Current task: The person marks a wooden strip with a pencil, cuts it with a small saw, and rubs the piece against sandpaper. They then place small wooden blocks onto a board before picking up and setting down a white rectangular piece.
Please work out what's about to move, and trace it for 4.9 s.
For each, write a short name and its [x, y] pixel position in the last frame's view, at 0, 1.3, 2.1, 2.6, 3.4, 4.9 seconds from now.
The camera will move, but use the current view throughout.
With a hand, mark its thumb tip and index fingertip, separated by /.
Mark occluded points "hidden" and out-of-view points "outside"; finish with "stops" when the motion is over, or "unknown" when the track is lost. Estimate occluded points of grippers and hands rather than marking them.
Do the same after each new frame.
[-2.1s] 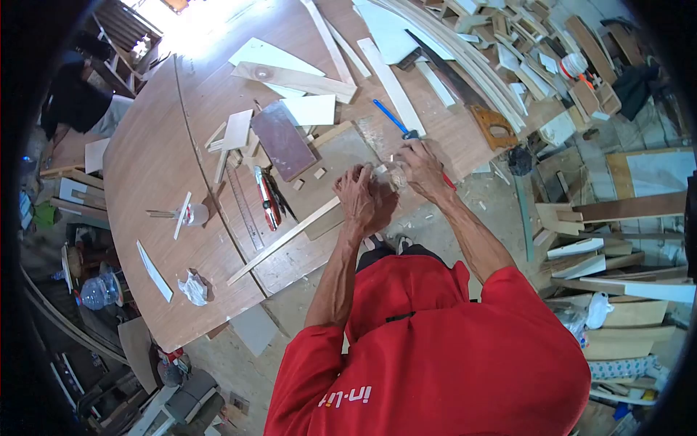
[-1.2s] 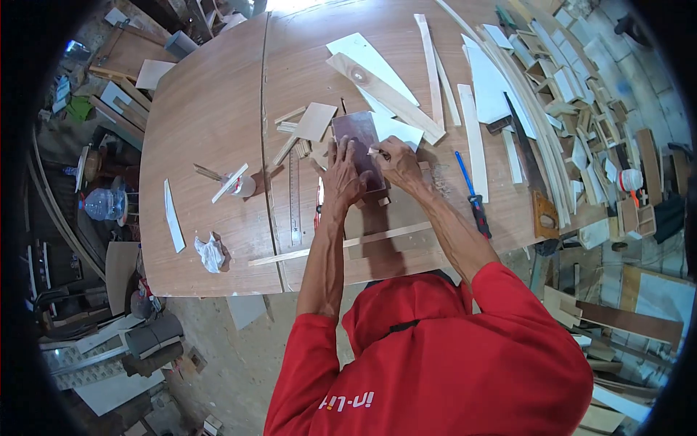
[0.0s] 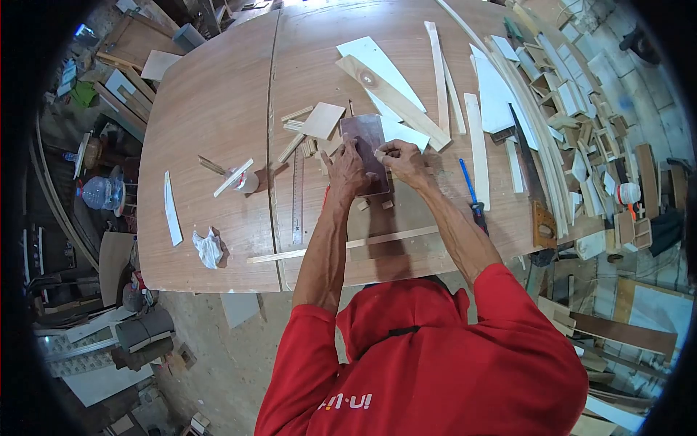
small wooden block: [380, 156] hidden [374, 152] [373, 149] [419, 167] [456, 227]
left hand: [376, 179]/[348, 137] [376, 177]/[348, 136] [378, 179]/[352, 139] [377, 178]/[352, 139] [384, 173]/[364, 137] [428, 241]/[428, 217]
right hand: [378, 157]/[381, 152] [371, 135]/[373, 124] [376, 153]/[377, 149] [375, 150]/[374, 146] [421, 167]/[418, 157] [461, 222]/[461, 217]

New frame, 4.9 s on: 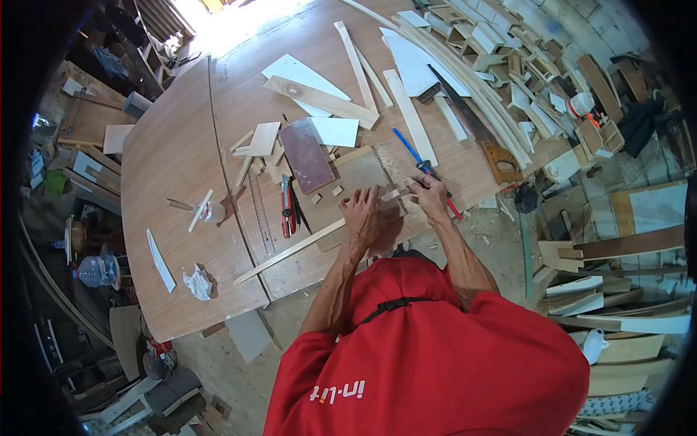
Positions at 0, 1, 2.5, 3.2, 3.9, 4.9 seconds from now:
long thin wooden strip: [318, 235] [326, 232] [328, 228] [311, 241] [302, 257] [304, 261]
small wooden block: [407, 190] [403, 184] [406, 182] [387, 176] [382, 184] [386, 192]
left hand: [385, 210]/[376, 189] [395, 187]/[391, 182] [398, 183]/[394, 179] [376, 170]/[379, 177] [367, 178]/[372, 186] [374, 191]/[378, 196]
right hand: [410, 183]/[409, 179] [404, 184]/[402, 180] [406, 179]/[417, 168] [395, 186]/[387, 169] [386, 188]/[378, 177] [386, 197]/[380, 189]

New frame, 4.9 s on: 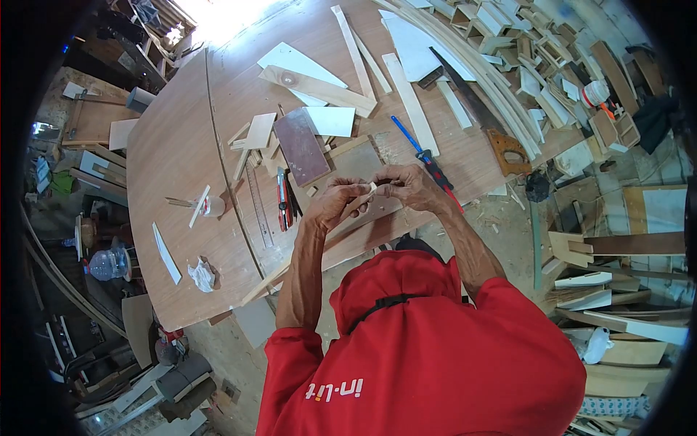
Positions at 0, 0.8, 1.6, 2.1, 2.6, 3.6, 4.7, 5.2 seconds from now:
long thin wooden strip: [296, 257] [307, 246] [327, 255] [328, 256] [333, 258] [319, 193] [263, 262] [261, 232]
sandpaper-covered wooden block: [302, 147] [302, 147] [302, 147] [302, 147] [302, 147] [302, 147] [302, 142] [324, 156]
small wooden block: [378, 187] [374, 183] [379, 188] [388, 171] [368, 178] [352, 159] hidden hidden
left hand: [365, 187]/[370, 191] [361, 182]/[366, 184] [375, 196]/[378, 190] [367, 190]/[368, 185] [345, 188]/[348, 176] [322, 194]/[324, 192] [290, 197]/[286, 186] [317, 178]/[314, 170]
right hand: [377, 193]/[372, 184] [387, 191]/[380, 177] [386, 190]/[386, 177] [395, 171]/[392, 163] [369, 177]/[367, 172] [347, 170]/[353, 153] [305, 151]/[314, 142] [336, 175]/[333, 142]

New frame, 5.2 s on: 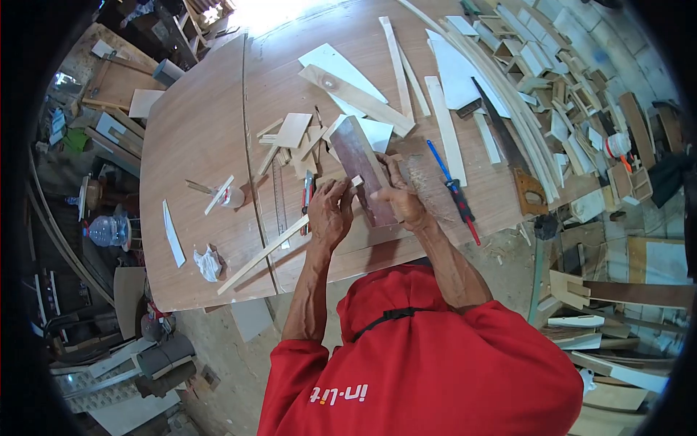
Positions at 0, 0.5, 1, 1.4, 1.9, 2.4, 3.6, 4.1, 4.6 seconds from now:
long thin wooden strip: [286, 235] [254, 249] [287, 244] [283, 231] [295, 245] [297, 252] [288, 265] [313, 247] [316, 250]
sandpaper-covered wooden block: [364, 171] [389, 188] [401, 180] [408, 192] [418, 189] [407, 197] [374, 135] [381, 143] [381, 143]
small wooden block: hidden hidden hidden hidden hidden hidden [396, 196] [406, 199] [406, 207]
left hand: [352, 191]/[350, 182] [345, 188]/[342, 184] [371, 193]/[373, 189] [375, 187]/[375, 180] [360, 177]/[358, 186] [380, 191]/[375, 191] [351, 206]/[343, 194] [390, 206]/[380, 204] [397, 213]/[394, 199]
right hand: [374, 193]/[375, 158] [395, 210]/[386, 182] [416, 185]/[398, 169] [419, 193]/[402, 173] [428, 208]/[421, 173] [418, 216]/[407, 182] [378, 162]/[378, 139] [404, 202]/[402, 194] [408, 208]/[406, 199]

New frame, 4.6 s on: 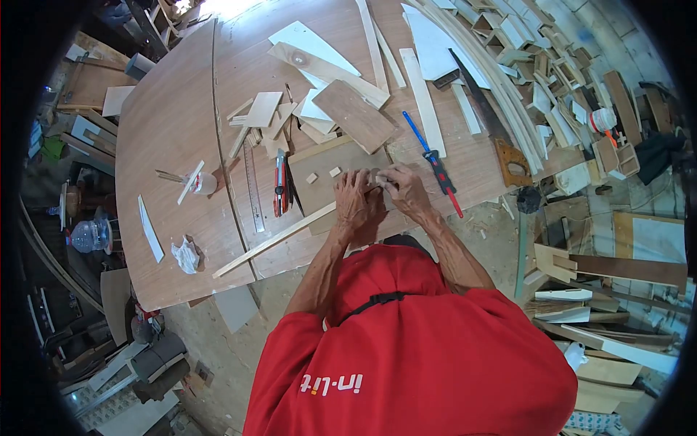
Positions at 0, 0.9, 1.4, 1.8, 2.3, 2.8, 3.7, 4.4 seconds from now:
small wooden block: [382, 180] [387, 187] [384, 182] [378, 180] [377, 181] [376, 182] [383, 194] [378, 192]
left hand: [373, 187]/[369, 173] [376, 190]/[372, 178] [375, 189]/[372, 178] [374, 191]/[372, 177] [376, 190]/[372, 179] [374, 190]/[369, 180] [372, 197]/[371, 190] [363, 193]/[363, 188]
right hand: [385, 181]/[383, 172] [386, 187]/[388, 171] [385, 184]/[387, 171] [378, 178]/[386, 168] [378, 179]/[386, 172] [378, 180]/[386, 173] [384, 189]/[398, 180] [383, 198]/[380, 182]

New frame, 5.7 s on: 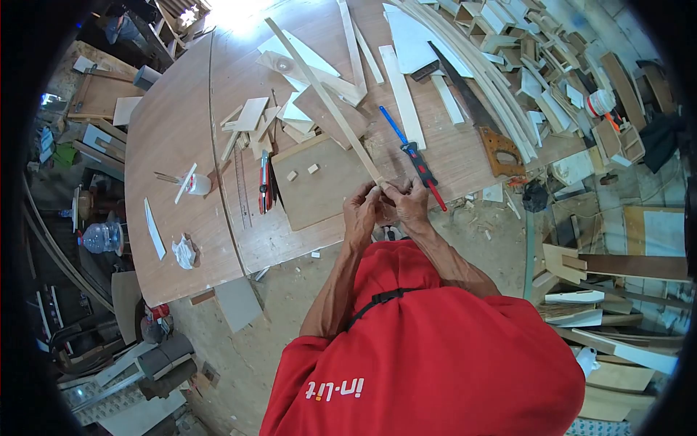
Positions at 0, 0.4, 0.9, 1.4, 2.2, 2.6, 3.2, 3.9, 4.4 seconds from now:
long thin wooden strip: [326, 98] [334, 118] [335, 122] [331, 122] [312, 106] [306, 104] [306, 99] [308, 105] [311, 107]
left hand: [378, 187]/[382, 182] [376, 188]/[380, 188] [373, 187]/[378, 188] [369, 193]/[373, 197] [345, 192]/[349, 195] [346, 196]/[346, 191] [344, 194]/[348, 194] [348, 195]/[344, 185] [351, 197]/[348, 192]
right hand: [384, 183]/[401, 187] [384, 188]/[394, 192] [384, 189]/[385, 193] [380, 193]/[379, 196] [290, 167]/[294, 165] [263, 156]/[282, 146] [270, 157]/[279, 158] [264, 172]/[269, 161] [257, 167]/[270, 159]

